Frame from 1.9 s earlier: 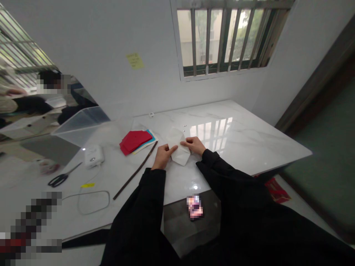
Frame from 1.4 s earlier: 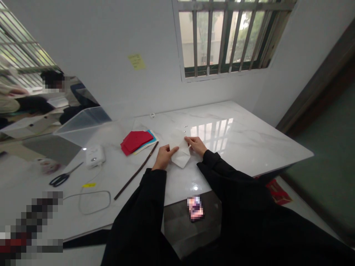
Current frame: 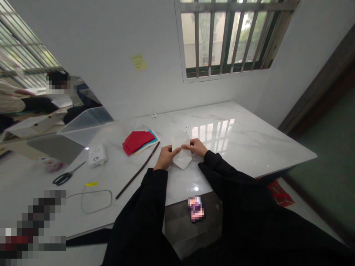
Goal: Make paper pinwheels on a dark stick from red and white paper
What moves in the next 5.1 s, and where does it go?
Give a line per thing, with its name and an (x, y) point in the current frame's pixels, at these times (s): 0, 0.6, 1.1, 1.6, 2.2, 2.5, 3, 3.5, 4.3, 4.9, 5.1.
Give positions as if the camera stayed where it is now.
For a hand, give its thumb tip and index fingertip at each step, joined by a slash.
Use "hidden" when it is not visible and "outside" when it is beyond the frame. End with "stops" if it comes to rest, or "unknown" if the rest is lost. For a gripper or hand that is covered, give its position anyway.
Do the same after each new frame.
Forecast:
white paper: (181, 151) (184, 145) (184, 140) stops
left hand: (182, 148)/(181, 148) (178, 144)/(176, 137) (183, 148)/(180, 147) (181, 147)/(175, 137) (181, 147)/(175, 139) (180, 145)/(177, 144) (178, 143)/(176, 147) stops
right hand: (181, 146)/(184, 149) (187, 138)/(188, 141) (185, 141)/(186, 144) (183, 143)/(183, 144) (181, 146)/(182, 146) (182, 144)/(183, 144) stops

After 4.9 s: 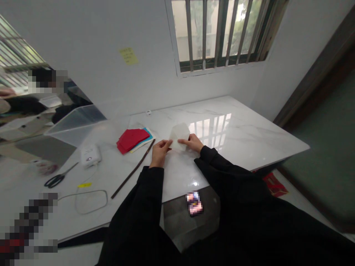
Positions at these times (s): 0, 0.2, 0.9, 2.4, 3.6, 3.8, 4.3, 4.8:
white paper: (179, 137) (180, 136) (179, 134) (178, 133) (175, 140) stops
left hand: (173, 140)/(171, 143) (173, 140)/(171, 144) (179, 144)/(177, 146) (183, 147)/(180, 151) (174, 141)/(173, 140) stops
right hand: (178, 141)/(179, 141) (178, 140)/(179, 140) (178, 137)/(181, 140) (178, 135)/(180, 138) (175, 140)/(177, 139) (175, 140)/(178, 140) (184, 130)/(184, 133) (177, 139)/(178, 136)

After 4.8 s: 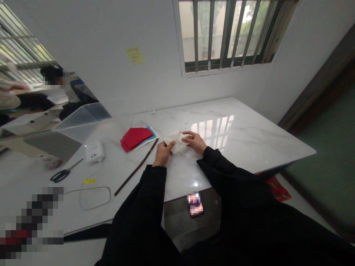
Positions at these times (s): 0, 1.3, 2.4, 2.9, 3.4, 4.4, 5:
white paper: (177, 141) (179, 143) (179, 143) (178, 143) (170, 139) (179, 142) (179, 142)
right hand: (181, 139)/(182, 135) (179, 142)/(181, 144) (183, 133)/(184, 140) (183, 133)/(185, 141) (178, 142)/(180, 149) (179, 142)/(181, 144) (180, 141)/(180, 142)

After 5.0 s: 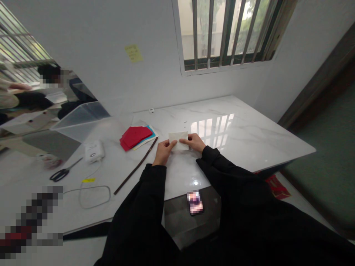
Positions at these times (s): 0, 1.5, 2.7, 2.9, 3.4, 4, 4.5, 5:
white paper: (179, 141) (168, 138) stops
small metal pin: (185, 126) hidden (192, 135) (191, 135) stops
left hand: (179, 140)/(178, 141) (170, 138)/(169, 138) stops
right hand: (179, 140)/(179, 141) (184, 128)/(185, 128) (192, 135)/(193, 133) (191, 135)/(192, 134) (191, 137)/(190, 137) (192, 137)/(190, 135) (192, 137)/(190, 137) (192, 137)/(191, 137)

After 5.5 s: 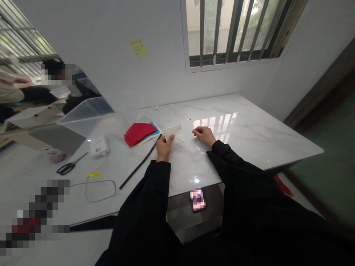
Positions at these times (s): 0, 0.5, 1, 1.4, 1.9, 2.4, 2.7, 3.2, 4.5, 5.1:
white paper: (173, 134) (173, 134) (178, 137) (180, 137) (180, 137) (179, 138) (179, 136) (179, 134) (181, 135) (183, 135)
left hand: (175, 134)/(173, 134) (175, 134)/(173, 135) (179, 136)/(178, 136) (183, 137)/(182, 138) (183, 137)/(182, 137) (183, 136)/(181, 135) (183, 136)/(181, 135) (183, 137)/(181, 134) (183, 137)/(181, 135) (177, 134)/(177, 134)
right hand: (193, 132)/(193, 134) (192, 133)/(192, 130) (186, 133)/(187, 133) (183, 139)/(182, 138) (182, 139)/(183, 138) (181, 138)/(182, 139) (182, 138)/(182, 139) (181, 137)/(182, 135) (181, 137)/(184, 128) (183, 135)/(183, 133)

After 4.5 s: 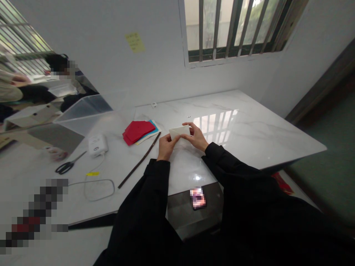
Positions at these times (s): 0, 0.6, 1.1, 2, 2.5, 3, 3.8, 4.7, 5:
white paper: (180, 133) (182, 133) (187, 133) (195, 134) (194, 134) (188, 139) (184, 126) stops
dark stick: (142, 160) (142, 160) (150, 144) (170, 165) (170, 166) (169, 169) (168, 165) stops
small metal pin: hidden hidden hidden hidden hidden (189, 139) (184, 126) stops
left hand: (182, 135)/(180, 134) (176, 132)/(176, 132) (158, 139)/(157, 136) (182, 146)/(184, 141) (182, 147)/(184, 142) (183, 148)/(183, 146) (177, 142)/(178, 137) (175, 140)/(175, 136) (175, 140)/(175, 135)
right hand: (180, 135)/(183, 126) (182, 134)/(182, 131) (188, 135)/(187, 132) (190, 139)/(190, 138) (190, 139)/(190, 138) (190, 140)/(187, 135) (193, 130)/(195, 122) (192, 129)/(193, 134) (189, 130)/(190, 138)

